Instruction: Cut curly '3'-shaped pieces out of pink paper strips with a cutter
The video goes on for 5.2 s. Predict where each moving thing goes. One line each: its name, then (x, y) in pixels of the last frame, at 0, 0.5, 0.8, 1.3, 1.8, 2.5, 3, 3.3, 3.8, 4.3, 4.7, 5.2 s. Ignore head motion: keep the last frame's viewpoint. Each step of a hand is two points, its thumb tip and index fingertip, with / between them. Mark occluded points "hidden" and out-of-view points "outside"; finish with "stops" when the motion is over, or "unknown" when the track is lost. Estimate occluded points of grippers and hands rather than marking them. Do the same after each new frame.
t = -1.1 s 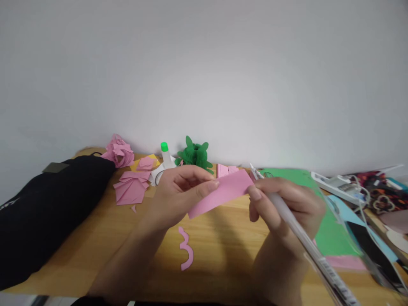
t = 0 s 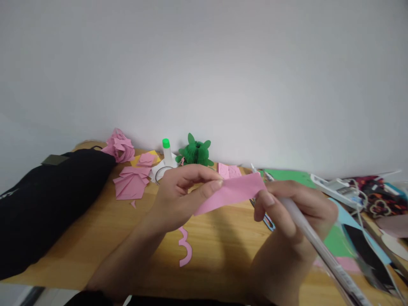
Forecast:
pink paper strip: (229, 192) (228, 197) (227, 199) (238, 209) (244, 221) (222, 219) (229, 227) (226, 226) (225, 218) (226, 234) (227, 229) (237, 221)
white pen: (322, 249) (297, 231) (282, 216) (287, 231) (301, 244) (329, 249) (290, 247) (321, 256) (320, 248) (297, 251) (326, 254) (342, 251)
left hand: (222, 183)/(219, 188) (222, 186)/(224, 195) (223, 187)/(225, 197) (230, 198)/(236, 210) (239, 209)/(246, 220) (209, 206)/(212, 222) (218, 211)/(220, 231) (213, 211)/(213, 233) (212, 204)/(217, 217) (225, 212)/(228, 229) (212, 214)/(215, 233) (183, 208)/(190, 220)
right hand: (260, 188)/(258, 198) (238, 190)/(240, 193) (237, 188)/(244, 176) (245, 197)/(250, 192) (256, 209)/(261, 203) (273, 216)/(287, 208) (240, 214)/(254, 217) (254, 215)/(274, 219) (250, 205)/(271, 197) (244, 213)/(257, 222) (259, 215)/(285, 216) (275, 204)/(303, 204)

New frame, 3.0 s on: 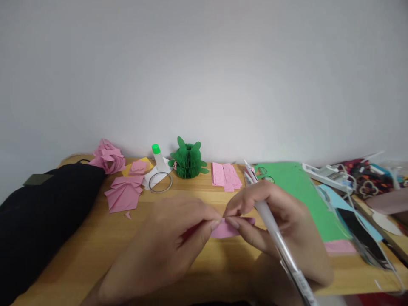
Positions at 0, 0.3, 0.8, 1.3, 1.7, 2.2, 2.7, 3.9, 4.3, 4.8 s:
pink paper strip: (222, 230) (218, 230) (216, 222) (219, 239) (219, 234) (230, 224) (224, 224) (213, 177) (219, 177) (215, 186)
white pen: (281, 245) (311, 250) (308, 244) (288, 249) (315, 249) (330, 243) (317, 237) (285, 199) (275, 206) (270, 208)
left hand: (210, 215)/(214, 235) (204, 216)/(206, 239) (203, 209)/(209, 222) (217, 216)/(222, 232) (204, 219)/(208, 239) (174, 217)/(182, 229) (206, 208)/(200, 231) (198, 179)/(199, 195) (210, 185)/(212, 176) (206, 184)/(208, 182)
right hand: (232, 216)/(245, 218) (246, 215)/(264, 218) (240, 206)/(259, 196) (236, 215)/(247, 223) (250, 215)/(273, 215) (265, 202)/(291, 199) (252, 203)/(277, 201) (241, 171)/(254, 165) (229, 174)/(244, 171) (223, 177)/(241, 171)

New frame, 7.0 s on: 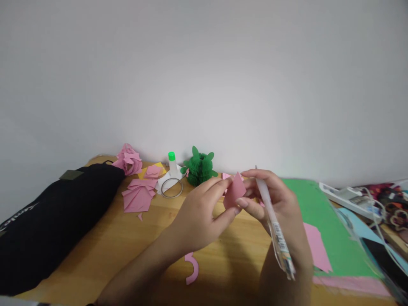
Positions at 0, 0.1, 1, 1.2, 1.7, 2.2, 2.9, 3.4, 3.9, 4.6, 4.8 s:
pink paper strip: (235, 192) (235, 191) (237, 190) (236, 189) (236, 185) (233, 203) (220, 258) (222, 254) stops
white pen: (275, 225) (275, 224) (277, 226) (277, 225) (280, 228) (269, 224) (229, 259) (240, 265) (252, 282) (256, 300) (256, 300)
pink 3-shaped paper template: (191, 262) (191, 262) (191, 262) (191, 262) (191, 262) (191, 262) (192, 260) (197, 269) (222, 250) (220, 254) (220, 252)
left hand: (237, 205)/(240, 187) (239, 204)/(240, 182) (234, 204)/(242, 175) (235, 201)/(241, 176) (232, 200)/(240, 175) (224, 204)/(225, 182) (193, 291)/(194, 270) (186, 288)/(197, 288) (227, 273)/(222, 268) (220, 273)/(222, 244) (220, 273)/(223, 246)
right hand: (235, 198)/(243, 177) (235, 196)/(244, 176) (236, 200)/(246, 178) (236, 197)/(246, 179) (237, 195)/(245, 179) (242, 194)/(256, 185) (223, 244)/(229, 242) (231, 239)/(228, 236) (240, 249)/(239, 247) (240, 269)/(235, 269) (240, 269)/(234, 267)

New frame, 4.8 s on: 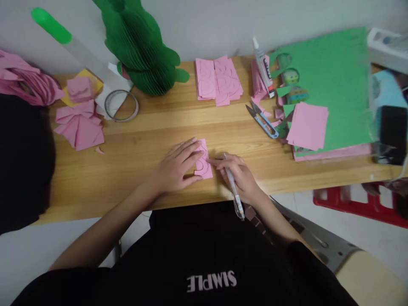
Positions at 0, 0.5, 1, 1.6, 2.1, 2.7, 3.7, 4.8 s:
pink paper strip: (203, 159) (201, 161) (199, 182) (204, 206) (204, 199) (195, 165) stops
white pen: (233, 188) (230, 189) (218, 207) (313, 272) (275, 233) (230, 165) (211, 194) (211, 194)
pink 3-shaped paper template: (201, 161) (198, 165) (173, 191) (165, 201) (153, 217) (167, 201) (191, 167) (191, 167)
left hand: (202, 175)/(205, 154) (196, 180)/(200, 167) (178, 211)/(177, 193) (191, 258)/(180, 241) (195, 240)/(184, 240) (164, 209)/(172, 208) (184, 174)/(188, 164) (187, 174)/(191, 162)
right hand: (221, 170)/(214, 170) (217, 172)/(209, 167) (209, 204)/(202, 199) (207, 240)/(226, 213) (202, 215)/(226, 184) (213, 151)/(218, 146) (200, 182)/(192, 179) (201, 184)/(192, 180)

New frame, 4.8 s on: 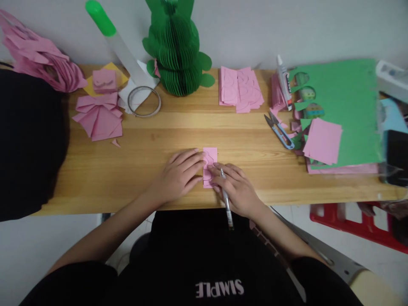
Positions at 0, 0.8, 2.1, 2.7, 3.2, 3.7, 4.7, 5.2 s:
white pen: (226, 198) (227, 198) (250, 177) (235, 173) (234, 172) (233, 159) (238, 163) (240, 165)
left hand: (202, 176)/(207, 165) (204, 180)/(207, 164) (205, 180)/(204, 174) (205, 181)/(203, 176) (205, 180)/(204, 176) stops
right hand: (216, 187)/(207, 182) (215, 185)/(208, 183) (222, 159)/(216, 157) (212, 162)/(212, 160) (211, 160)/(211, 159) (208, 155)/(205, 151) (211, 157)/(212, 156) (211, 160)/(213, 160)

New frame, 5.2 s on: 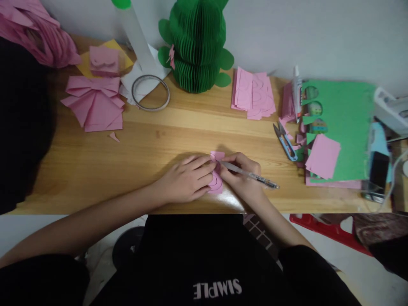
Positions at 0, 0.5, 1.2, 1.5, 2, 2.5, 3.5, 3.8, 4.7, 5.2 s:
white pen: (249, 174) (251, 178) (250, 181) (251, 186) (252, 188) (251, 187) (252, 185) (251, 186) (248, 181) (244, 178)
left hand: (210, 186)/(210, 178) (211, 185)/(211, 177) (211, 185)/(215, 172) (211, 184)/(215, 173) (212, 184)/(216, 171) (212, 184)/(217, 168) (211, 184)/(217, 170) (211, 184)/(217, 170) (209, 186)/(212, 173) (208, 185)/(211, 177)
right hand: (219, 165)/(220, 165) (220, 168)/(223, 168) (223, 169)/(223, 169) (224, 172)/(225, 173) (223, 175)/(225, 175) (222, 177)/(222, 177) (223, 172)/(226, 173) (223, 171)/(226, 172) (221, 171)/(220, 171) (218, 168)/(217, 167)

